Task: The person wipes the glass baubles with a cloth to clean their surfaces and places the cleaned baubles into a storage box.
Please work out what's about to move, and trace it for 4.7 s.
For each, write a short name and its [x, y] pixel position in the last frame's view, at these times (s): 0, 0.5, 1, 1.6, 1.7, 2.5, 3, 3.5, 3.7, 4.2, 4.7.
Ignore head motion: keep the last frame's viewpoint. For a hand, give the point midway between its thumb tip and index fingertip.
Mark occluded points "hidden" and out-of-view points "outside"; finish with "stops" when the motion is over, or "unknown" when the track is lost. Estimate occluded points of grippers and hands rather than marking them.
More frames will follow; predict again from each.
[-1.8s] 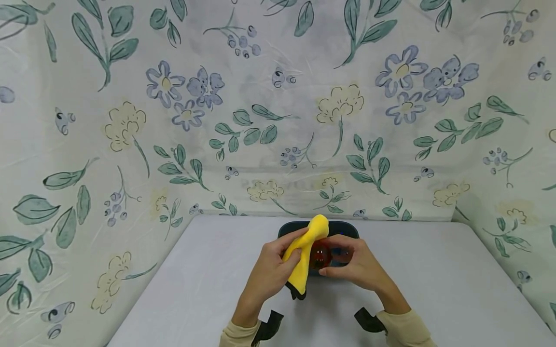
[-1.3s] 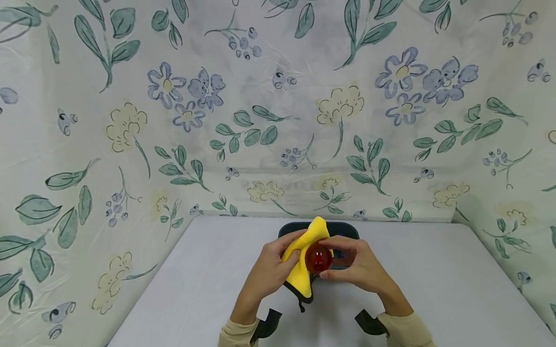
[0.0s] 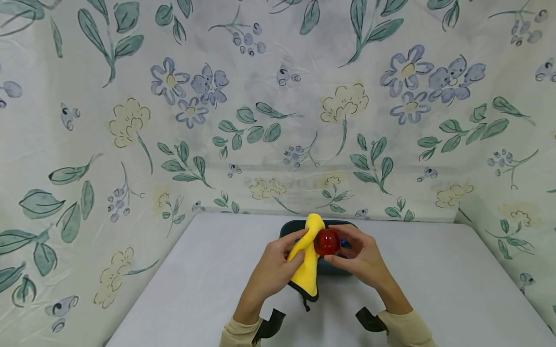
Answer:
yellow cloth with black trim: [307, 257] [306, 253] [304, 252] [302, 259] [304, 259] [309, 258] [311, 254] [312, 248] [312, 247] [308, 248] [305, 250]
red glass bauble: [327, 243] [324, 247] [320, 254] [320, 252] [321, 250] [327, 241] [330, 238] [329, 243] [327, 246] [323, 253] [321, 254]
right hand: [312, 240] [309, 246] [303, 254] [305, 250] [306, 248] [314, 239] [316, 237] [314, 242] [310, 246] [307, 251] [306, 251]

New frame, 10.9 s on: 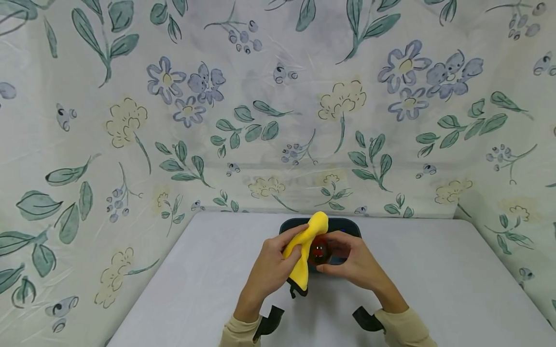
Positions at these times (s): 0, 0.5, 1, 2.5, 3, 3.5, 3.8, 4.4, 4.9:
yellow cloth with black trim: [303, 251] [301, 252] [301, 256] [306, 251] [305, 250] [302, 254] [302, 255] [307, 259] [313, 263]
red glass bauble: [319, 252] [317, 254] [317, 249] [326, 245] [321, 250] [319, 258] [318, 258] [324, 250] [330, 242]
right hand: [303, 251] [302, 252] [303, 247] [309, 243] [304, 251] [302, 256] [303, 255] [310, 247] [316, 241]

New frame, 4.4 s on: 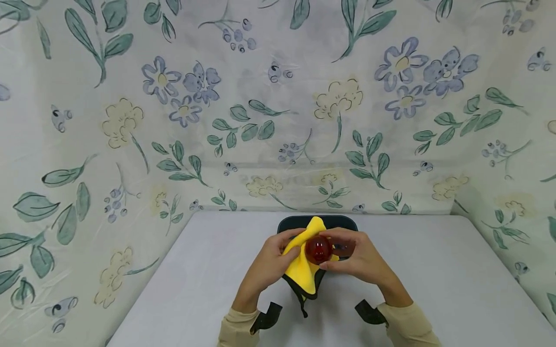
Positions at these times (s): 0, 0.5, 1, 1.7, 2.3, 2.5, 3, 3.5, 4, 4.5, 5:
yellow cloth with black trim: [302, 258] [309, 262] [290, 276] [254, 303] [252, 308] [252, 308] [254, 307] [254, 306] [254, 307] [254, 307] [250, 310]
red glass bauble: [319, 250] [325, 242] [327, 238] [324, 241] [328, 232] [326, 230] [323, 226] [322, 229] [321, 231] [318, 234] [316, 239]
left hand: [291, 238] [288, 238] [262, 253] [220, 281] [218, 288] stops
right hand: [305, 247] [311, 241] [314, 238] [312, 240] [315, 230] [313, 228] [309, 224] [308, 227] [307, 229] [304, 231] [301, 237]

